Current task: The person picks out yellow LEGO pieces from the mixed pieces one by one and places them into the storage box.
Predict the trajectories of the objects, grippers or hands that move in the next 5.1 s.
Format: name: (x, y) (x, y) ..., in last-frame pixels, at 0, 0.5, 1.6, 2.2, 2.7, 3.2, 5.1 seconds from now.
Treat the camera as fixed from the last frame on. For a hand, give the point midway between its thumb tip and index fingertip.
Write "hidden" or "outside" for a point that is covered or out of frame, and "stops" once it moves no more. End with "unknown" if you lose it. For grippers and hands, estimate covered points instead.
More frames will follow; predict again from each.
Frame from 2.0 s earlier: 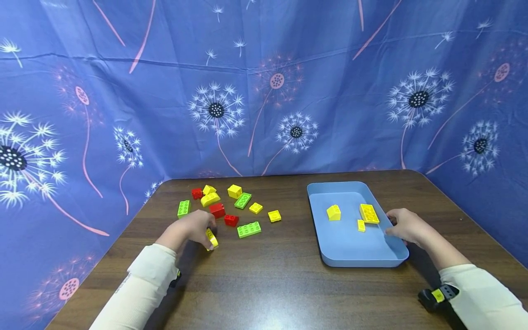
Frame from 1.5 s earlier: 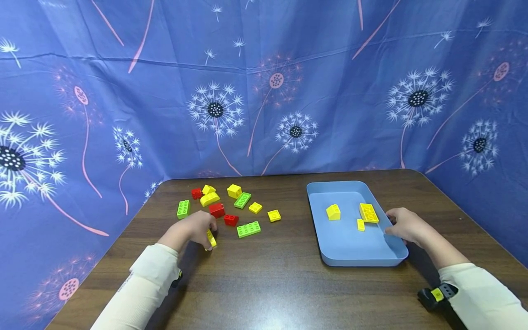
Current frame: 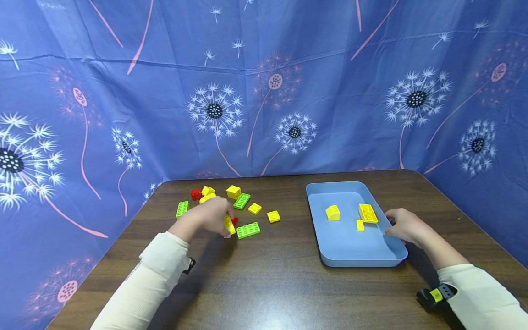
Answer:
yellow rectangular LEGO plate: (229, 225) (246, 216) (300, 211) (330, 207) (343, 210) (358, 217) (347, 218)
left hand: (234, 230) (251, 222) (306, 216) (338, 215) (352, 213) (365, 216) (330, 212)

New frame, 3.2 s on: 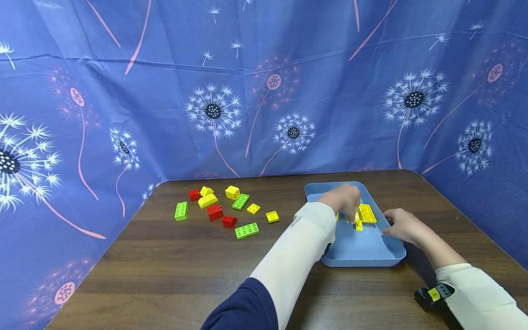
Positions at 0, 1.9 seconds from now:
yellow rectangular LEGO plate: (356, 217) (346, 218)
left hand: (363, 216) (328, 212)

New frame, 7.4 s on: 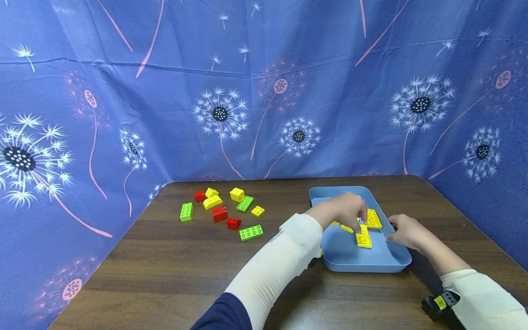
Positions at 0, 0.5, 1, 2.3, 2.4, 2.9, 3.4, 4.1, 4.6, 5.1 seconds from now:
yellow square LEGO plate: (257, 211) (257, 211) (257, 211) (263, 212) (263, 212) (266, 211) (270, 204) (293, 197) (317, 192) (349, 193)
left hand: (369, 229) (349, 222) (315, 215) (264, 215) (264, 214) (268, 213) (273, 206) (298, 199) (325, 196) (356, 198)

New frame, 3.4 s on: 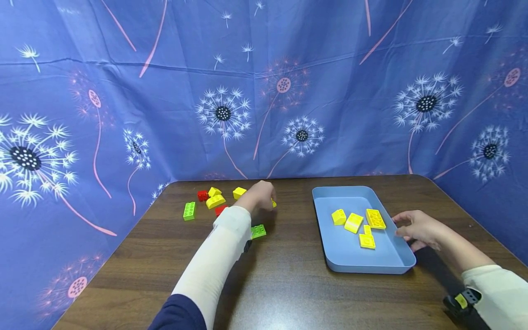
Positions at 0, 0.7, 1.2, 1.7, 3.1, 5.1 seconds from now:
yellow square LEGO plate: (273, 204) (296, 197) (321, 192) (352, 193) hidden (338, 203)
left hand: (276, 206) (301, 199) (328, 196) (360, 199) (360, 202) (313, 210)

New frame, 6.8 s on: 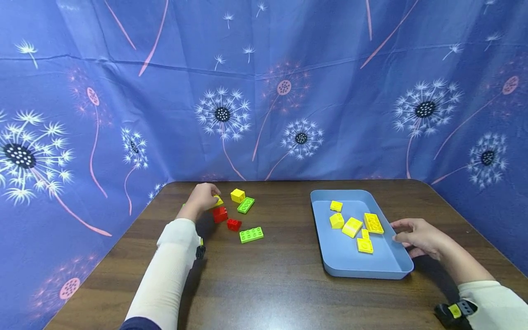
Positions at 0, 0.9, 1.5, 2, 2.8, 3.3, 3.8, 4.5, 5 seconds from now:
long curved yellow LEGO brick: (216, 201) (215, 201) (215, 202) (216, 197) (248, 178) (270, 178) (300, 175) (340, 190) (351, 204)
left hand: (221, 198) (215, 205) (212, 207) (215, 200) (250, 180) (274, 179) (305, 176) (347, 191) (354, 208)

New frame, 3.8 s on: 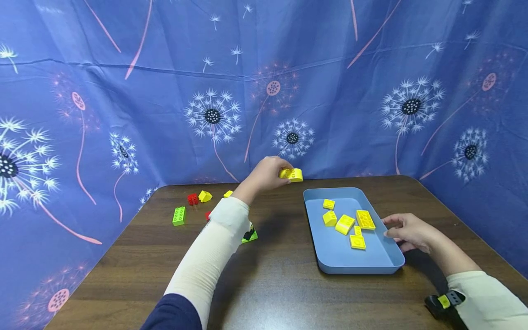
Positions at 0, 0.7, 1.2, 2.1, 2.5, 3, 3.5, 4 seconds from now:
long curved yellow LEGO brick: (291, 174) (332, 188) (342, 202) stops
left hand: (297, 175) (338, 189) (346, 205) (352, 194) (338, 188) (302, 191) (262, 186) (243, 188)

